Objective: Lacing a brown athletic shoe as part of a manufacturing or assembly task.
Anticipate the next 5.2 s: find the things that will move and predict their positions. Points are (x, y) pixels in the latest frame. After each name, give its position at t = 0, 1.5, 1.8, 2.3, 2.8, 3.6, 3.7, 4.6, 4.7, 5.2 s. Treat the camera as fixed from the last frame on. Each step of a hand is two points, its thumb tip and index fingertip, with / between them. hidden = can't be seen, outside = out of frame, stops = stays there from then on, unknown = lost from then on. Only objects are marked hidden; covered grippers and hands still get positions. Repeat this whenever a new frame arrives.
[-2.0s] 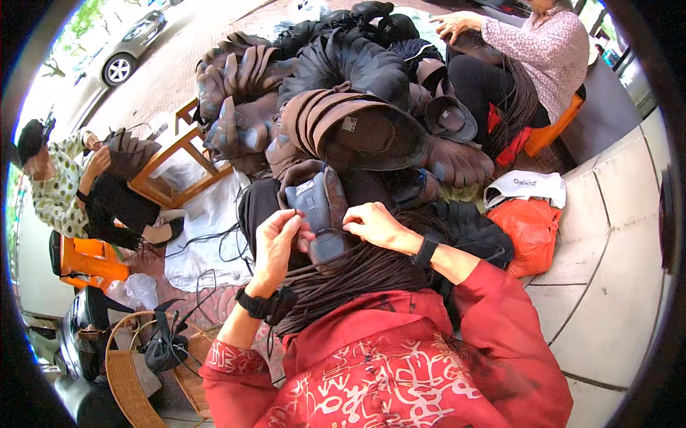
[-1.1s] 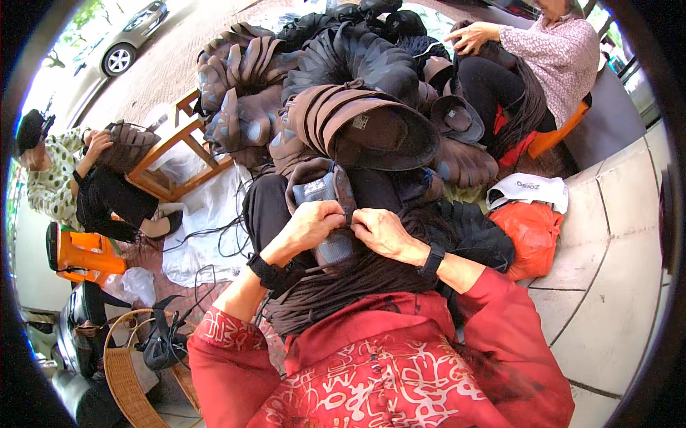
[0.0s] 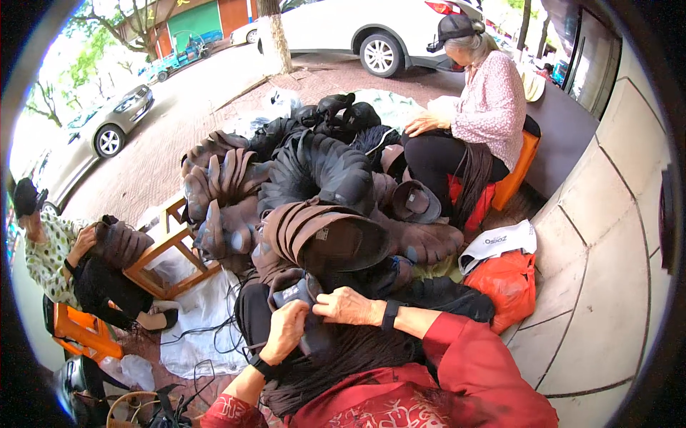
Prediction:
dark brown shoelace: (312, 310) (305, 332) (305, 330) (304, 329) (302, 322) (293, 323) (294, 323) (285, 316) (282, 311) (275, 307)
left hand: (306, 310)/(306, 308) (304, 334)/(307, 336) (303, 331)/(304, 334) (306, 330)/(304, 335) (302, 337)/(296, 321) (299, 334)/(291, 328) (298, 332)/(290, 323) (255, 265)/(259, 264) stops
right hand: (325, 321)/(320, 310) (306, 317)/(300, 315) (307, 321)/(302, 317) (307, 330)/(304, 325) (307, 321)/(310, 321) (303, 326)/(303, 322) (305, 323)/(302, 317) (285, 264)/(288, 262) (276, 263)/(278, 262) (261, 270)/(259, 270)

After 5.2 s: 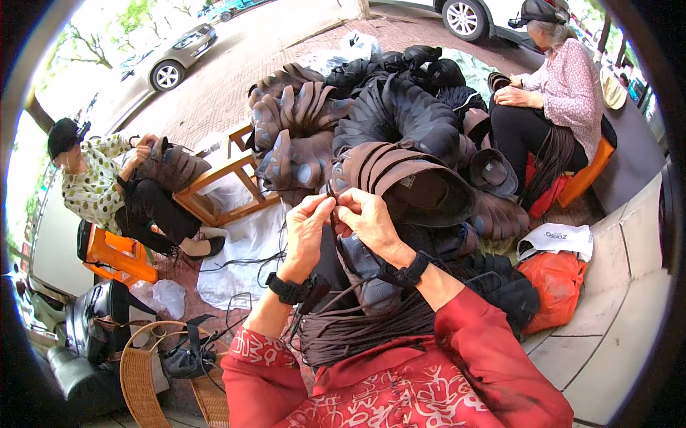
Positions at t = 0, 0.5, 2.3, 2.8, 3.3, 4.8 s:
dark brown shoelace: (343, 251) (351, 252) hidden hidden hidden (513, 217)
left hand: (331, 202)/(334, 198) (328, 208)/(328, 200) (360, 287)/(358, 284) (381, 284)/(386, 276) (379, 279)/(383, 273) (383, 284)/(377, 276)
right hand: (336, 209)/(334, 209) (342, 217)/(337, 232) unknown

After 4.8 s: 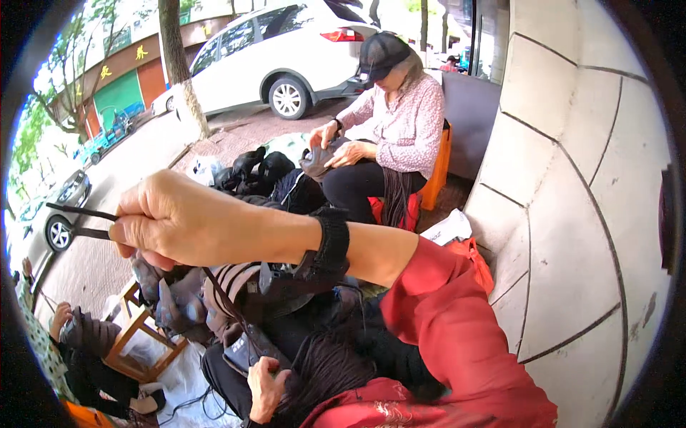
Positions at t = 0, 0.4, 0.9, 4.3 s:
dark brown shoelace: (227, 302) (240, 324) (204, 350) (259, 362)
left hand: (284, 370)/(274, 367) (284, 361)/(282, 357) (302, 376)/(297, 367) (147, 398)/(168, 412)
right hand: (115, 230)/(134, 255) (139, 251)/(147, 267) (111, 234)/(142, 252) (374, 119)/(373, 123)

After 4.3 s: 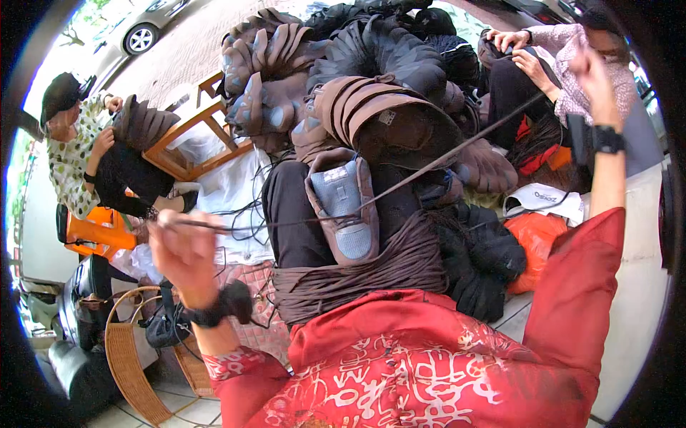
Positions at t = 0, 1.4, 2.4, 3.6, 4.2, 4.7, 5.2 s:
dark brown shoelace: (348, 216) (341, 218) (347, 216) (347, 214) (326, 227) stops
left hand: (162, 229)/(186, 253) (134, 289)/(132, 283) (191, 202)/(192, 190) (346, 202)/(349, 202) (316, 232)/(314, 229) (316, 227)/(312, 228) (324, 227)/(320, 228)
right hand: (564, 53)/(559, 56) (541, 158)/(544, 160) (393, 191)/(387, 183) (357, 210)/(363, 211) (334, 222)/(329, 213) (335, 225)/(329, 218) (334, 225)/(327, 219)

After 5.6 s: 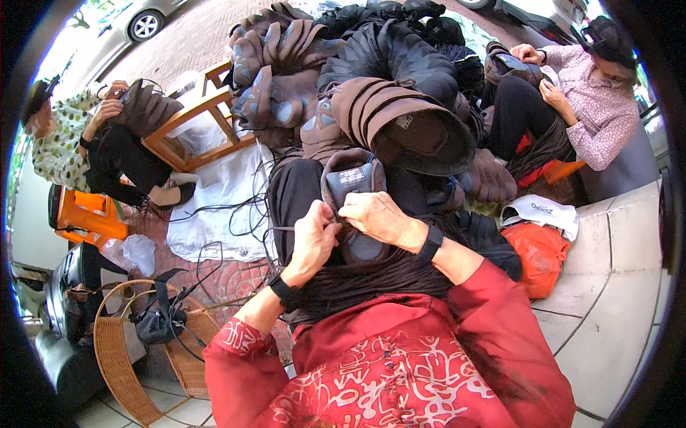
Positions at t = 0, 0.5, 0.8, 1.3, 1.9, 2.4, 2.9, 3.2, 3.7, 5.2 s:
dark brown shoelace: (341, 221) (365, 215) (357, 225) (358, 218) (359, 220) (372, 210) (355, 215) (357, 216) (355, 217) (351, 214)
left hand: (338, 223)/(330, 220) (343, 236)/(345, 228) (336, 250)/(337, 239) (333, 241)/(334, 233) (336, 217)/(339, 204) (373, 214)/(372, 206) (194, 204)/(191, 202) (291, 200)/(289, 179) (316, 206)/(311, 191) (236, 206)/(224, 200)
right hand: (348, 216)/(350, 217) (507, 123)/(510, 122) (366, 215)/(367, 205) (392, 204)/(382, 182) (379, 209)/(377, 198) (387, 212)/(386, 195) (386, 186)/(381, 180) (396, 248)/(387, 223) (413, 190)/(406, 182) (382, 214)/(388, 211)

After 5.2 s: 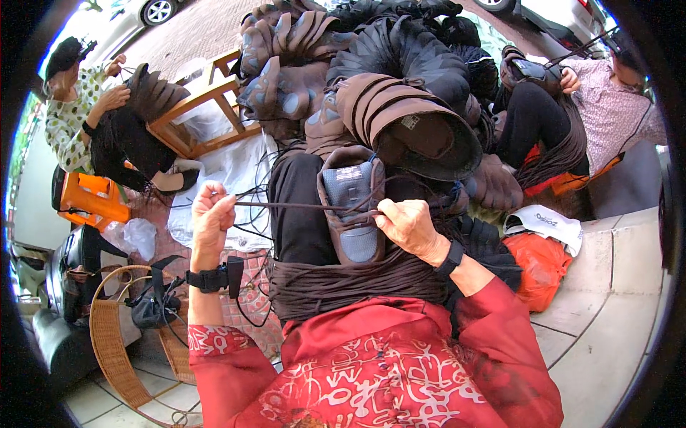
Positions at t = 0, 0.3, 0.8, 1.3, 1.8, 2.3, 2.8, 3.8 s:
dark brown shoelace: (347, 213) (348, 214) (348, 214) (351, 215) (326, 207) (354, 210) (364, 213) (351, 212)
left hand: (232, 198)/(220, 191) (196, 196)/(186, 193) (280, 205)/(274, 188) (316, 212)/(311, 213) (360, 232)/(367, 212) (344, 272)/(339, 260) (134, 255)/(137, 240) (256, 172)/(262, 164)
right hand: (380, 214)/(386, 212) (372, 220)/(381, 216) (366, 209)/(369, 199) (372, 204)/(377, 204) (334, 197)/(349, 192) (399, 187)/(406, 182) (557, 173)/(558, 174) (378, 203)/(376, 203)

